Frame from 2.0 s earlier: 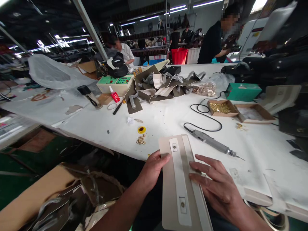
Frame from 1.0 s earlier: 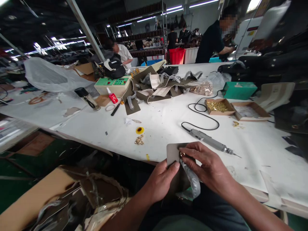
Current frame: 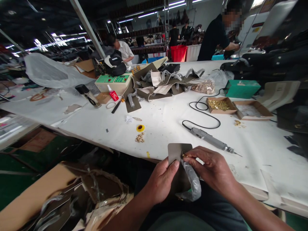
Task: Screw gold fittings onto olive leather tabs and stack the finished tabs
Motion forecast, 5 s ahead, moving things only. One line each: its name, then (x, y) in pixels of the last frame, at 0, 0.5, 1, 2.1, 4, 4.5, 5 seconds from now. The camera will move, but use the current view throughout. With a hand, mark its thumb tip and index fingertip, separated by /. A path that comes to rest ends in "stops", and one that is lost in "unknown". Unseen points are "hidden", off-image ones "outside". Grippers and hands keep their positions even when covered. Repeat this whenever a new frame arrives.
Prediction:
olive leather tab with wrapped handle: (180, 172) (182, 174) (181, 171) (176, 158) (222, 159) hidden hidden
left hand: (179, 161)/(186, 158) (180, 161)/(187, 158) (169, 146)/(173, 146) (175, 155)/(174, 164) unknown
right hand: (186, 158)/(186, 160) (188, 154)/(186, 157) (192, 155)/(189, 153) (185, 172)/(179, 170) (249, 172)/(236, 169) unknown

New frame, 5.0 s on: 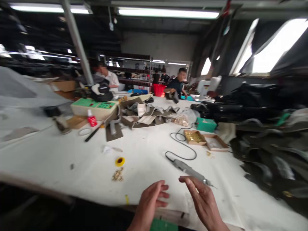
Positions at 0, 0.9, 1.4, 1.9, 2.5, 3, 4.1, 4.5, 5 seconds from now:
olive leather tab with wrapped handle: (147, 120) (147, 120) (143, 122) (151, 134) outside outside outside (147, 208) (166, 210)
small gold ring fitting: hidden hidden hidden hidden hidden hidden (133, 176) (153, 204) (172, 207)
left hand: (160, 184)/(164, 185) (155, 185)/(156, 188) unknown
right hand: (185, 184)/(179, 182) (146, 152)/(148, 148) (145, 125)/(143, 123) (156, 122)/(155, 123) (129, 209)/(129, 213) (121, 171)/(122, 172) (132, 178)/(136, 182) (151, 206)/(153, 213) (173, 209)/(175, 219)

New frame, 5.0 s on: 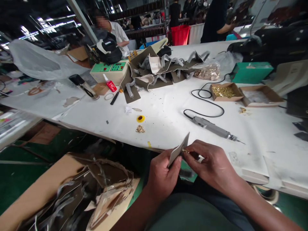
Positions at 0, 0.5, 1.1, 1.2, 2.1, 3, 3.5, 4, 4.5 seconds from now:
olive leather tab with wrapped handle: (179, 153) (182, 153) (186, 160) (184, 163) (188, 173) (189, 164) (189, 160) (181, 159) (186, 151)
left hand: (180, 159)/(183, 160) (185, 162)/(190, 154) (190, 177)/(182, 146) (192, 179)/(184, 144) (182, 143)/(178, 131) (182, 142)/(179, 130) (181, 141)/(179, 130) (182, 139)/(183, 137) (182, 138)/(181, 135)
right hand: (186, 153)/(187, 160) (192, 151)/(189, 154) (187, 161)/(183, 152) (189, 154)/(183, 153) (185, 143)/(187, 148) (185, 140)/(189, 143) (186, 139)/(187, 140) (183, 138)/(186, 137) (232, 131)/(229, 131)

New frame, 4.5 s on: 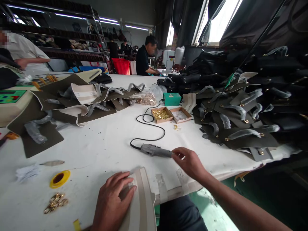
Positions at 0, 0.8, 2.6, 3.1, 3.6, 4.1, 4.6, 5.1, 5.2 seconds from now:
olive leather tab with wrapped handle: (140, 202) (138, 195) (135, 192) (137, 179) (141, 217) (143, 227) (142, 229) (141, 230) outside
left hand: (132, 186)/(131, 181) (131, 186)/(131, 180) (129, 190)/(129, 183) (134, 188)/(133, 186) (134, 194)/(132, 187) (135, 192)/(133, 185) stops
right hand: (173, 155)/(172, 154) (196, 143)/(196, 144) (186, 133)/(185, 135) unknown

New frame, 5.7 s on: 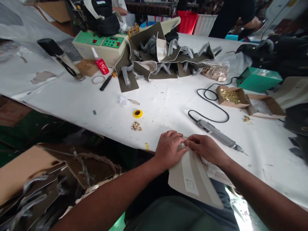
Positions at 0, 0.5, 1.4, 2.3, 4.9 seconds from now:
gray corded electric screwdriver: (218, 135) (214, 132) (215, 123) (208, 126) (215, 149)
right hand: (186, 142)/(190, 149) (214, 136)/(216, 130) (191, 126)/(196, 134) (185, 132)/(191, 138) unknown

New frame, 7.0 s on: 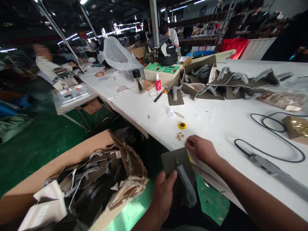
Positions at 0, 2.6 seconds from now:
olive leather tab with wrapped handle: (180, 176) (260, 195)
right hand: (188, 143)/(188, 144) (273, 186)/(246, 181)

